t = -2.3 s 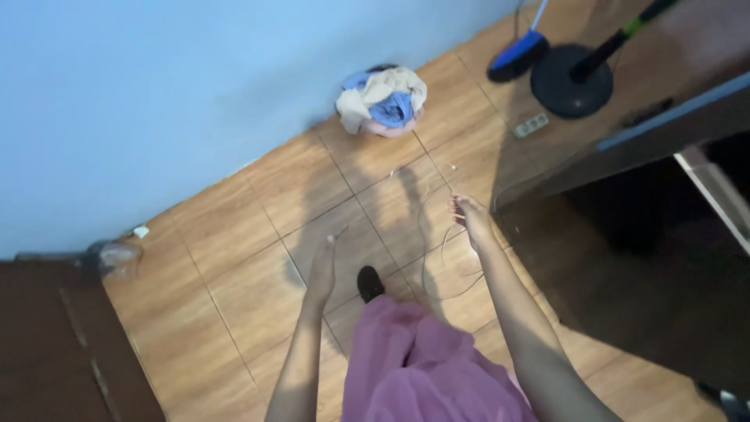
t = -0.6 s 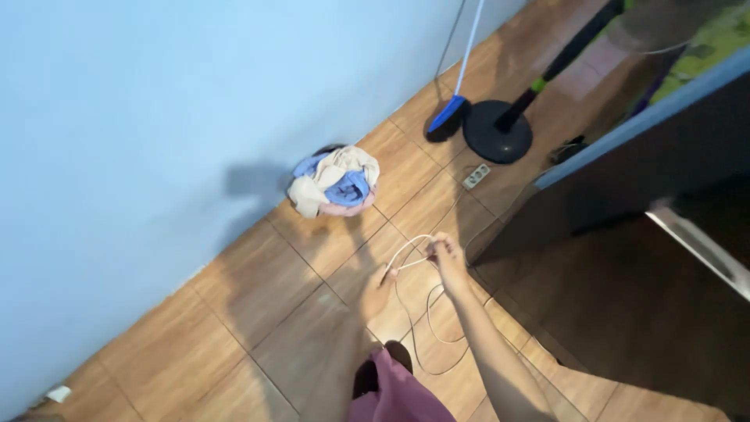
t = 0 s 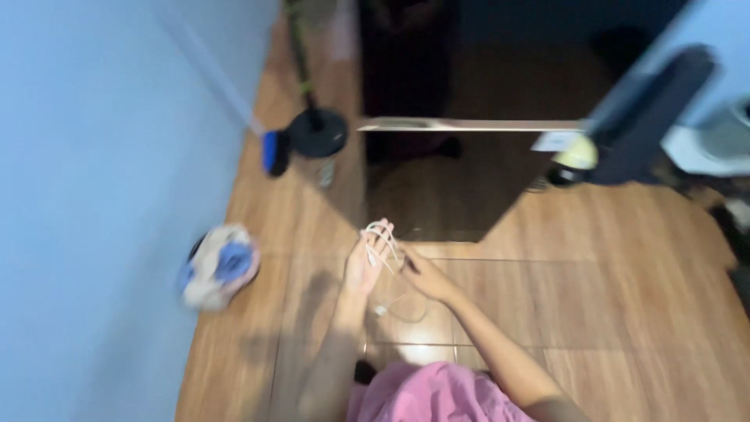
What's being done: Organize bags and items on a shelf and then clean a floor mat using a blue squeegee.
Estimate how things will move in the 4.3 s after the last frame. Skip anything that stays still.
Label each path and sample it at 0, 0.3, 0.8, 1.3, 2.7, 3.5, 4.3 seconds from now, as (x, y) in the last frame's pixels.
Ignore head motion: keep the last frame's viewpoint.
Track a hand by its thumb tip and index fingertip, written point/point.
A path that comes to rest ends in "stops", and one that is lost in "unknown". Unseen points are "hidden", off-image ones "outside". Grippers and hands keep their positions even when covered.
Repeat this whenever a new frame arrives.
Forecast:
white charging cable: (380, 244) (490, 247) (715, 301) outside outside outside outside
left hand: (362, 229)/(380, 221) (478, 222)/(491, 229) (695, 284)/(700, 285) outside outside outside outside
right hand: (403, 269)/(395, 242) (510, 271)/(503, 278) outside outside outside outside outside

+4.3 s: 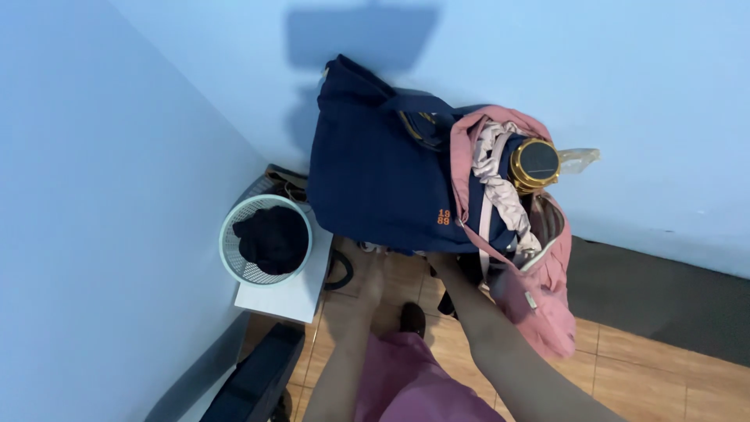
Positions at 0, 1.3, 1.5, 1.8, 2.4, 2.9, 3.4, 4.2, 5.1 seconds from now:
left hand: (379, 248)/(382, 241) (355, 278)/(368, 261) (346, 298)/(360, 277) (356, 350)/(376, 323) outside outside outside outside outside
right hand: (414, 248)/(420, 230) (416, 252)/(428, 223) (416, 267)/(424, 241) (422, 317)/(420, 304) outside outside outside outside outside

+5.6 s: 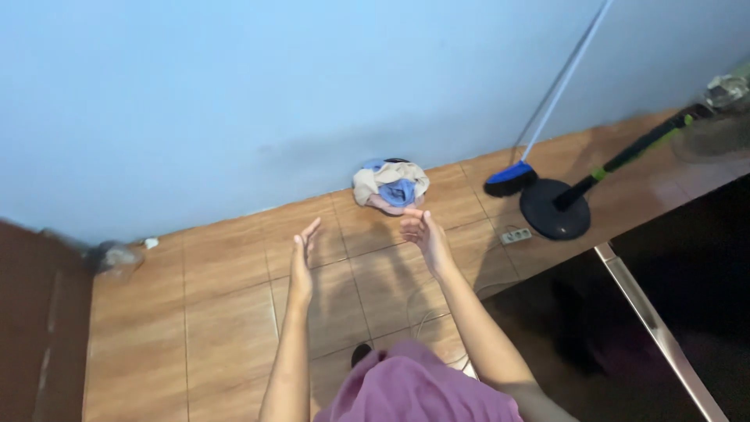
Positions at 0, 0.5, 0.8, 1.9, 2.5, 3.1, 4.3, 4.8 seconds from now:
blue broom with black bristles: (555, 100) (555, 100) (555, 100) (561, 98) (526, 98) (463, 95) (378, 239) (347, 304)
left hand: (295, 235)/(318, 219) (399, 126)/(416, 129) (457, 65)/(472, 74) outside outside (475, 22)/(474, 26) (421, 169)/(405, 176) (396, 225)/(376, 236)
right hand: (428, 212)/(406, 212) (481, 146)/(462, 145) (528, 100)/(509, 101) (600, 20)/(593, 23) (557, 16)/(557, 18) outside (420, 159)/(415, 168) (365, 266)/(381, 274)

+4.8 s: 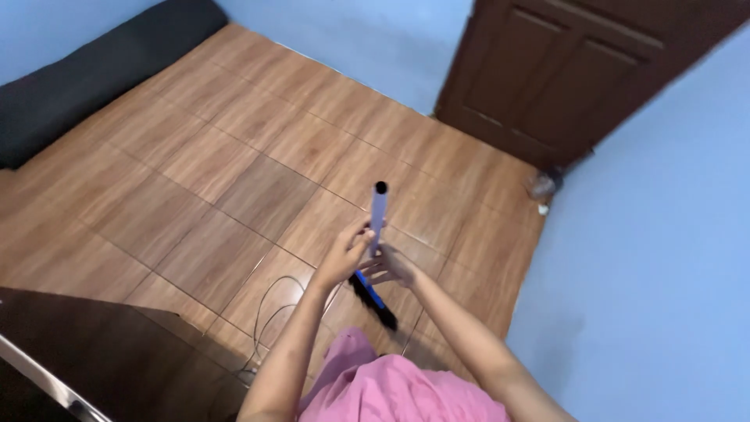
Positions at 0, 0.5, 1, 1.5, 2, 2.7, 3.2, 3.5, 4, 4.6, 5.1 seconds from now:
blue broom with black bristles: (375, 249) (299, 165) (213, 141) (137, 85) (48, 61) outside outside outside outside (3, 8) outside
left hand: (372, 233)/(379, 217) (248, 136)/(250, 119) (154, 123)/(158, 114) (73, 76)/(75, 71) outside outside outside outside outside outside outside
right hand: (377, 237)/(363, 252) (302, 160)/(299, 170) (218, 145)/(220, 151) (143, 96)/(144, 96) (63, 73)/(66, 75) outside outside outside outside (27, 27)/(33, 33) (16, 16)/(24, 23)

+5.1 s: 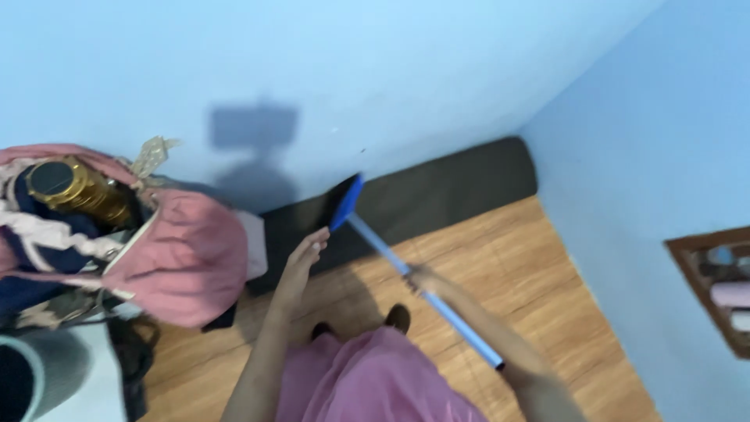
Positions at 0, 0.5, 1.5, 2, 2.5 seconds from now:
blue broom with black bristles: (407, 273) (428, 270) (425, 266) (394, 285) (470, 256)
left hand: (315, 246)/(325, 233) (319, 238)/(330, 225) (312, 241)/(322, 228) (348, 230)/(357, 221) (374, 204)/(382, 197)
right hand: (404, 277)/(401, 272) (424, 273)/(423, 274) (420, 269)/(419, 268) (395, 290)/(388, 274) (467, 258)/(468, 256)

